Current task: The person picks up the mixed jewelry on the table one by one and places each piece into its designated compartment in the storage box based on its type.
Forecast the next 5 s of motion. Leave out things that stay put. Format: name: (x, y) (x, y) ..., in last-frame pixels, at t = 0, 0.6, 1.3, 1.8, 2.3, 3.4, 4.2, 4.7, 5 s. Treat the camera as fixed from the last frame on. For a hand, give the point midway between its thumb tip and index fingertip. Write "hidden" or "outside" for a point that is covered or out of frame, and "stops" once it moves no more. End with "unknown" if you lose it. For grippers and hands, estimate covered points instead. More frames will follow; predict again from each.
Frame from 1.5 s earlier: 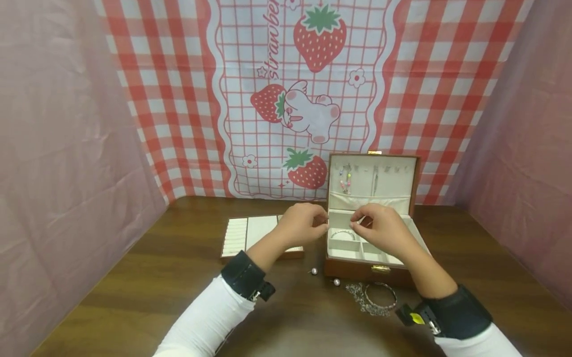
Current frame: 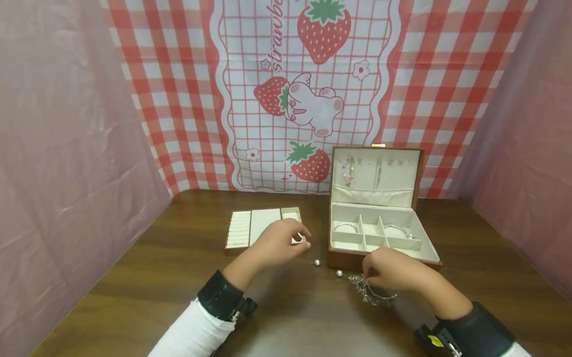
silver twisted bangle: (382, 291) (382, 294) (383, 297) (352, 282) (340, 256) (340, 264) (353, 240) (367, 217) (363, 206)
left hand: (314, 240) (317, 245) (320, 250) (325, 241) (335, 251) (334, 254) (331, 235) (335, 230) (337, 231)
right hand: (371, 281) (377, 288) (385, 290) (362, 289) (350, 274) (350, 251) (366, 232) (378, 208) (373, 197)

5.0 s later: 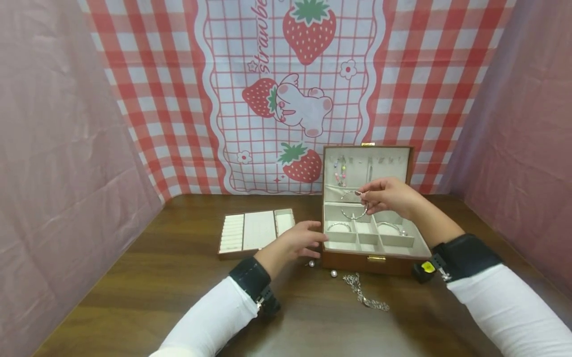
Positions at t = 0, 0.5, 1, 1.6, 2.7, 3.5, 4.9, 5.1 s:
silver twisted bangle: (354, 205) (349, 216) (340, 238) (339, 243) stops
left hand: (330, 231) (329, 233) (329, 234) (330, 234) (330, 234) (321, 241) (320, 266) (319, 262)
right hand: (364, 196) (354, 204) (342, 226) (343, 238) (356, 220) (361, 243) (364, 288) (362, 287)

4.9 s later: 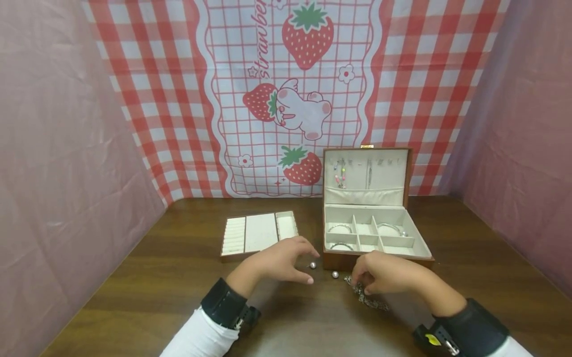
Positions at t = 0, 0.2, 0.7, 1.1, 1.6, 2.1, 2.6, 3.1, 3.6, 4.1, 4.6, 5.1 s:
silver chain necklace with round pendant: (364, 297) (363, 297) (361, 295) (363, 296) (366, 296) (367, 289) (361, 273) (348, 240) (338, 217) (353, 215) (343, 247) (326, 255)
left hand: (320, 267) (320, 262) (321, 256) (320, 255) (320, 255) (321, 253) (326, 250) (335, 247) (341, 249) (350, 266) (331, 235) (327, 228)
right hand: (364, 287) (362, 287) (367, 295) (369, 293) (369, 285) (363, 267) (361, 240) (350, 202) (341, 169) (349, 159) (346, 215) (328, 264)

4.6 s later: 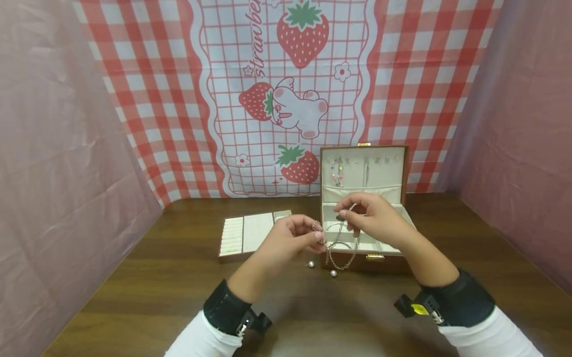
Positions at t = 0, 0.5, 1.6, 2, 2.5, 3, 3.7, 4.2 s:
silver chain necklace with round pendant: (341, 246) (324, 254) (320, 266) (323, 264) (328, 259) (350, 249) (387, 206) (388, 186)
right hand: (342, 214) (326, 263) (327, 241) (332, 232) (332, 221) (347, 204) (381, 152) (385, 132)

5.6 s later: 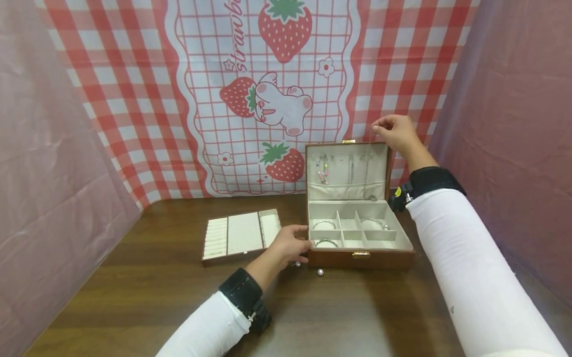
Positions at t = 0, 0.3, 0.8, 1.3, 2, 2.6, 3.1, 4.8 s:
right hand: (378, 128) (376, 140) (377, 146) (377, 149) (375, 152) (379, 152) (374, 154) unknown

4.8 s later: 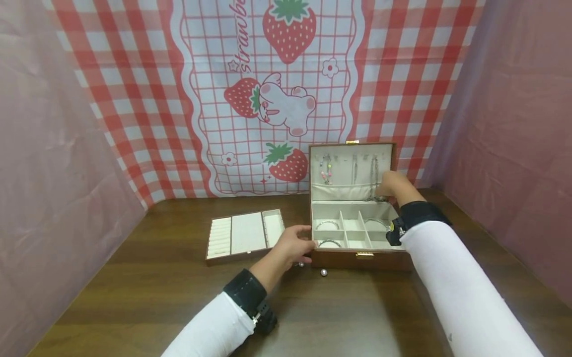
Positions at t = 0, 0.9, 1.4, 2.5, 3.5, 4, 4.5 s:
left hand: (319, 235) (320, 235) (319, 235) (351, 183) (353, 193) (352, 195) (352, 197)

